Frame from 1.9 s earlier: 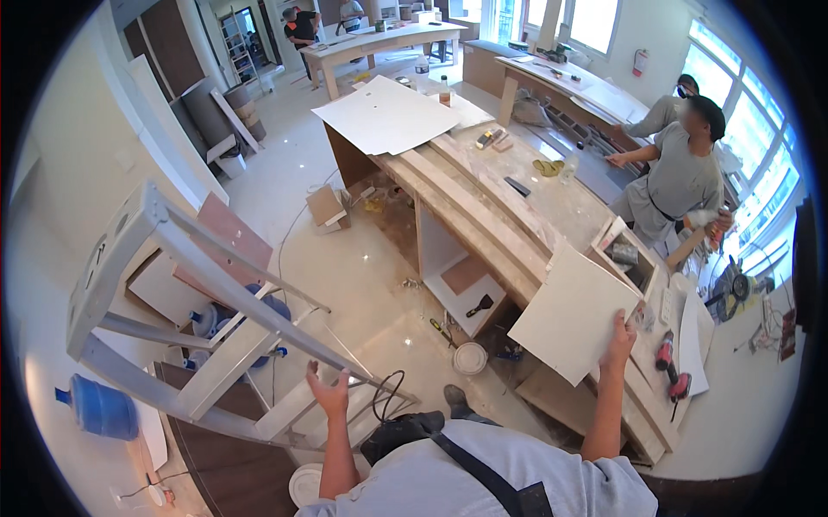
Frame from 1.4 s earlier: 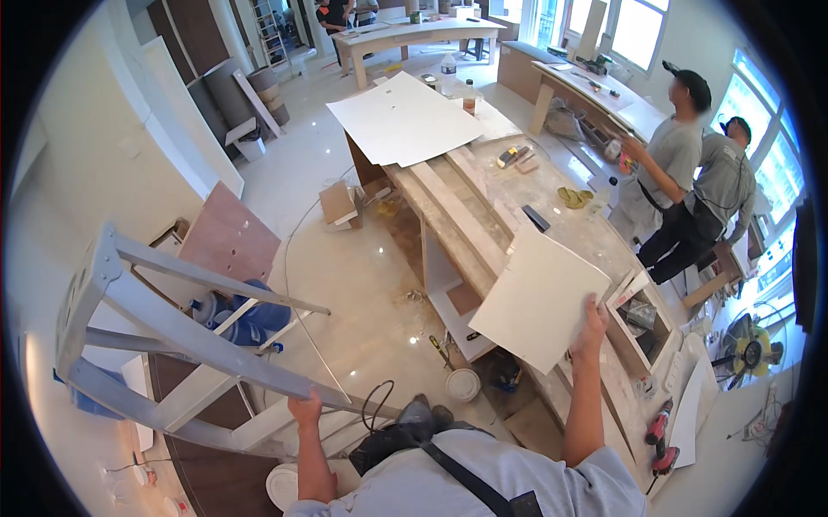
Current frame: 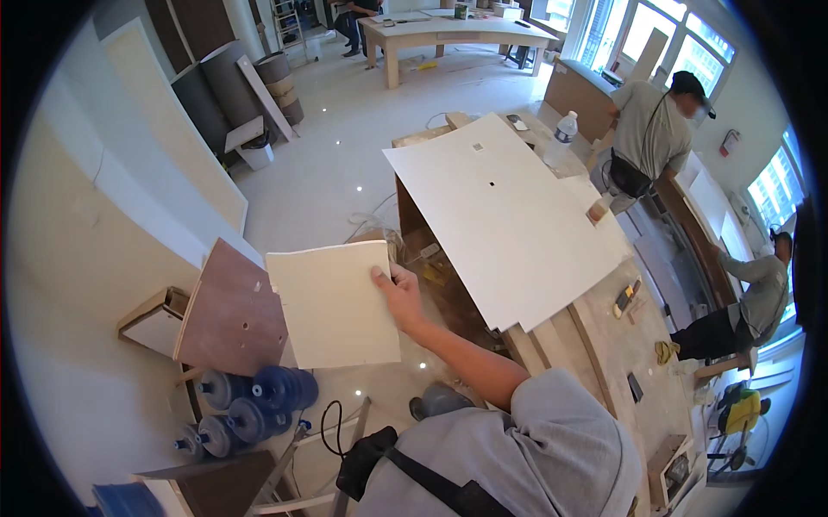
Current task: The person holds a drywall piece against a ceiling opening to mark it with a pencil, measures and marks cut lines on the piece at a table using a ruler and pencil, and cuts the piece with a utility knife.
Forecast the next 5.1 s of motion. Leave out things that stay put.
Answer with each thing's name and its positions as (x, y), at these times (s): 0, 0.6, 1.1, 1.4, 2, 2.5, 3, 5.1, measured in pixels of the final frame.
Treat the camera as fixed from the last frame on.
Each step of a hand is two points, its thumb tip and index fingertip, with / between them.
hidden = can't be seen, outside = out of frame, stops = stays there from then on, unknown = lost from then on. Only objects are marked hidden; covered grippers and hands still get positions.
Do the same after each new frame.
small white drywall piece: (336, 304) (306, 184) (254, 142) (262, 130) (259, 113) (293, 86) (350, 50) (512, 41)
left hand: (345, 436)/(345, 430) (256, 312)/(267, 314) (213, 164)/(227, 169) (245, 125)/(250, 127) (254, 107)/(253, 114) (291, 78)/(291, 83) (346, 42)/(347, 45) (508, 32)/(508, 35)
right hand: (374, 266)/(364, 266) (342, 147)/(336, 153) (271, 106)/(267, 112) (278, 93)/(276, 101) (379, 173)/(381, 178) (369, 155)/(367, 158) (425, 98)/(429, 100) (535, 41)/(534, 43)

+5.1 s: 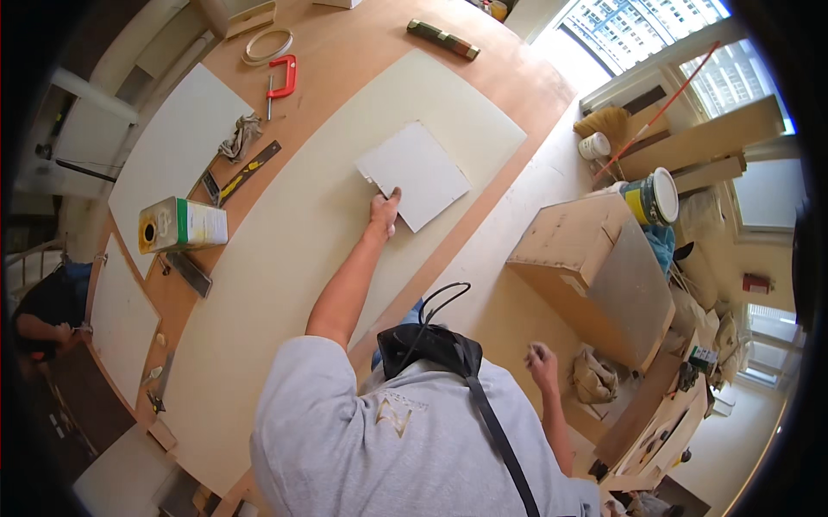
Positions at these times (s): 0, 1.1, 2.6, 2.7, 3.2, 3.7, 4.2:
small white drywall piece: (414, 176) (420, 164) (504, 82) stops
black and yellow try square: (242, 174) (248, 173) (511, 82) (511, 77) (536, 67) stops
yellow pencil: hidden hidden (553, 77) (558, 80) (552, 96) stops
left hand: (398, 185)/(398, 187) (233, 182)/(231, 169) (506, 89)/(503, 93) (505, 81)/(502, 86) (541, 99)/(527, 96) (544, 108)/(539, 90) (547, 108)/(541, 92)
right hand: (532, 350)/(528, 345) (553, 311)/(552, 310) (546, 74)/(547, 81) (549, 78)/(549, 84) (545, 99)/(549, 101) (547, 92)/(549, 95) (548, 93)/(549, 96)

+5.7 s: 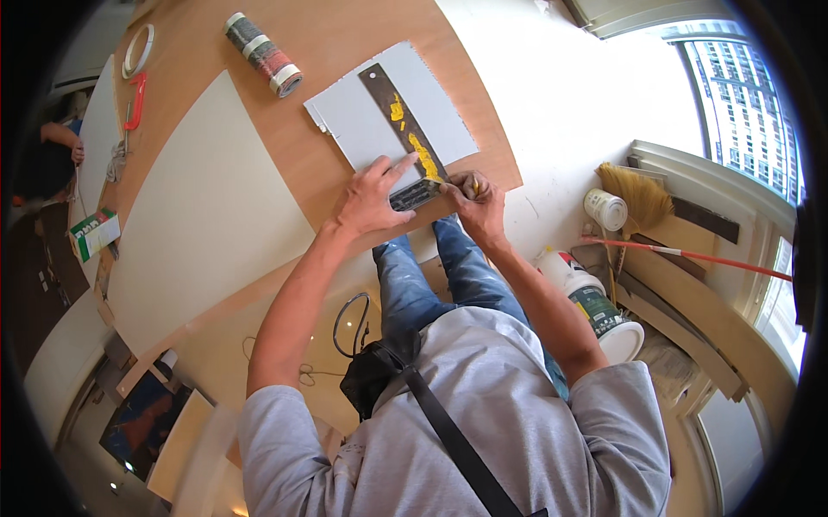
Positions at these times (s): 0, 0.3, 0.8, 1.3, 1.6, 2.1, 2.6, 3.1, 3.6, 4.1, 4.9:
small white drywall piece: (389, 114) (389, 114) (389, 114) (389, 114) (389, 114) (389, 114) (389, 114) (397, 114) (405, 149) (407, 147) (401, 152)
black and yellow try square: (405, 129) (406, 127) (409, 129) (411, 127) (408, 130) (413, 128) (397, 144) (346, 140) (354, 140) (352, 141) (385, 144)
yellow pencil: (475, 184) (476, 181) (446, 134) (403, 82) (393, 76) (429, 107) (465, 142) (488, 125) (484, 119) (483, 104) (489, 135)
left hand: (409, 210)/(415, 151) (411, 209)/(419, 149) (410, 207)/(418, 150) (411, 204)/(414, 145) (410, 204)/(412, 145) (412, 203)/(412, 144) (404, 216)/(409, 185) (383, 200)/(369, 178) (385, 201)/(368, 181) (388, 198)/(374, 181) (312, 143)/(323, 147)
right hand: (447, 183)/(464, 194) (450, 184)/(469, 196) (463, 146)/(456, 135) (412, 84)/(411, 77) (404, 74)/(401, 75) (478, 192)/(477, 191) (472, 158)/(463, 150) (479, 151)/(477, 131) (468, 152)/(468, 126) (464, 142)/(471, 105) (469, 163)/(470, 143)

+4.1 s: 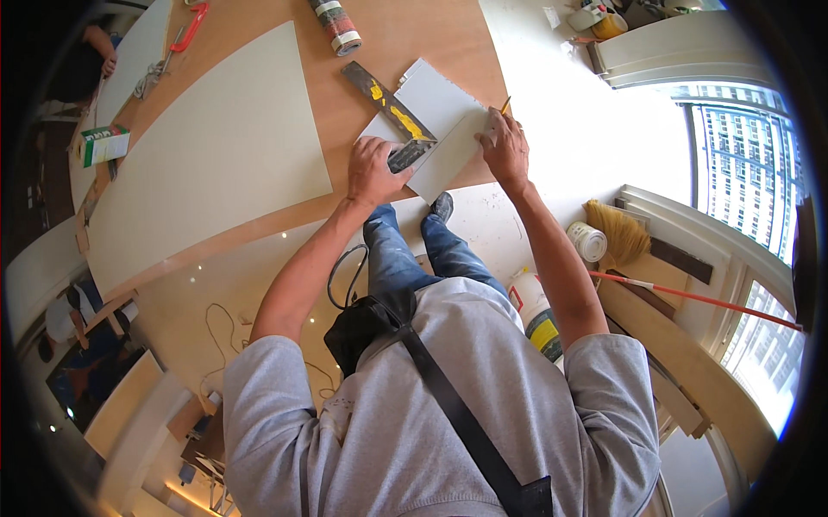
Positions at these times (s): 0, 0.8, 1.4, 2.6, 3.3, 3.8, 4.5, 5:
black and yellow try square: (392, 106) (417, 118) stops
yellow pencil: (505, 106) (505, 129) (478, 141) stops
left hand: (409, 161)/(401, 144) (353, 102)/(359, 109) (362, 111)/(355, 101) (376, 115)/(360, 100) (374, 116)/(359, 100) (378, 117)/(359, 100) (378, 116)/(359, 100) (411, 124)/(359, 99)
right hand: (481, 133)/(494, 104) (484, 146)/(488, 133) (467, 164)/(471, 142) (469, 172)/(466, 147) unknown

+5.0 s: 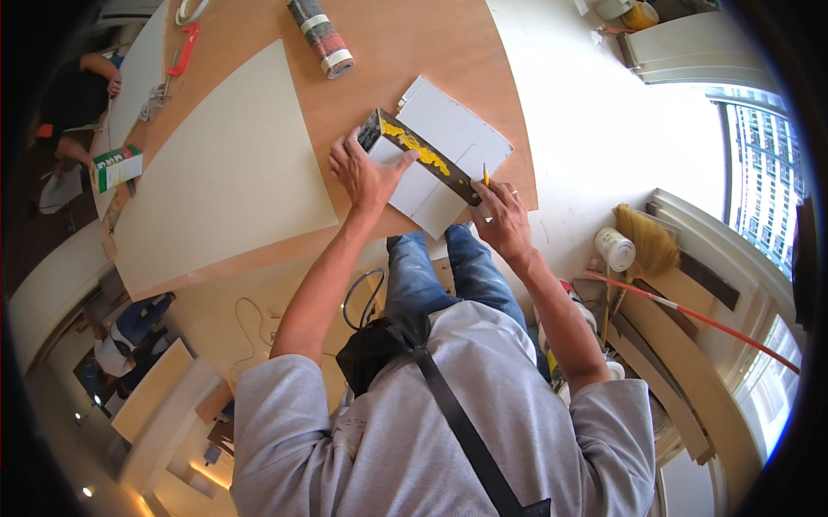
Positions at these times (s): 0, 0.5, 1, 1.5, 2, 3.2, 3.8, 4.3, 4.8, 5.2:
small white drywall piece: (439, 155) (439, 155) (439, 155) (439, 155) (439, 155) (454, 167) (449, 167) (445, 167) (453, 185) (484, 166)
black and yellow try square: (422, 153) (416, 145) (422, 144) (432, 146) (415, 139) (291, 258) (263, 304) (251, 278) (259, 179) (256, 149)
yellow pencil: (486, 176) (436, 129) (423, 113) (457, 162) (491, 221) hidden hidden hidden (506, 97) hidden
left hand: (417, 152)/(360, 127) (415, 151)/(359, 125) (415, 148)/(361, 127) (414, 144)/(359, 126) (373, 131)/(344, 117) (288, 291)/(297, 291) (270, 325)/(283, 322) (257, 300)/(265, 301) (245, 213)/(252, 214) (241, 183)/(248, 190)
right hand: (479, 206)/(477, 179) (447, 148)/(440, 136) (422, 130)/(417, 116) (543, 210)/(539, 207) (495, 246)/(487, 241) (461, 188)/(470, 169) (384, 122)/(397, 96) (457, 127)/(469, 108) (461, 121)/(473, 120) (519, 113)/(520, 126)

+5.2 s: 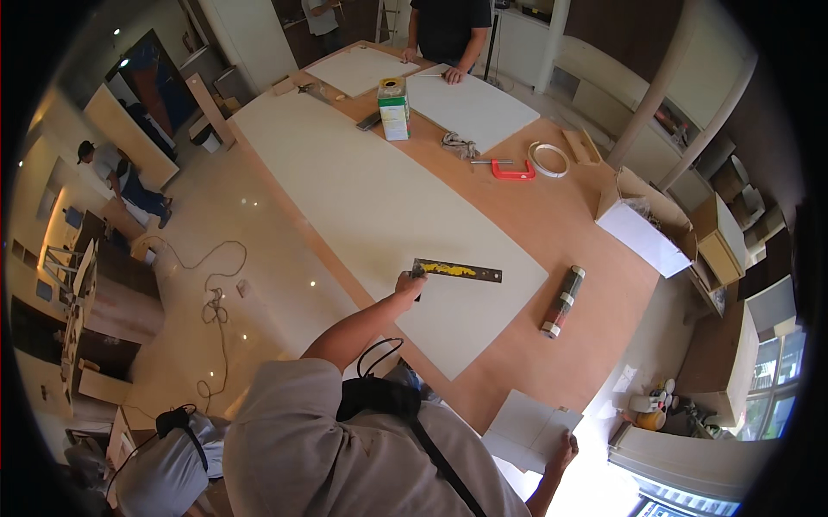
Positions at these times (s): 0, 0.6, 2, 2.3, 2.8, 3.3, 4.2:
small white drywall piece: (530, 433) (523, 435) (275, 355) (267, 365) (227, 337) (199, 335) hidden
black and yellow try square: (452, 270) (477, 249) (503, 202) (503, 202) hidden hidden hidden
left hand: (428, 271)/(416, 274) (457, 254)/(442, 257) (266, 375)/(271, 374) (262, 377)/(259, 374) (226, 360)/(223, 359) (208, 349)/(203, 358) (157, 277)/(154, 281)
right hand: (568, 427)/(560, 432) (559, 447)/(550, 451) (416, 229)/(404, 199) (206, 353)/(181, 344) (307, 289)/(307, 285) (206, 213)/(204, 210) (230, 227)/(238, 225)

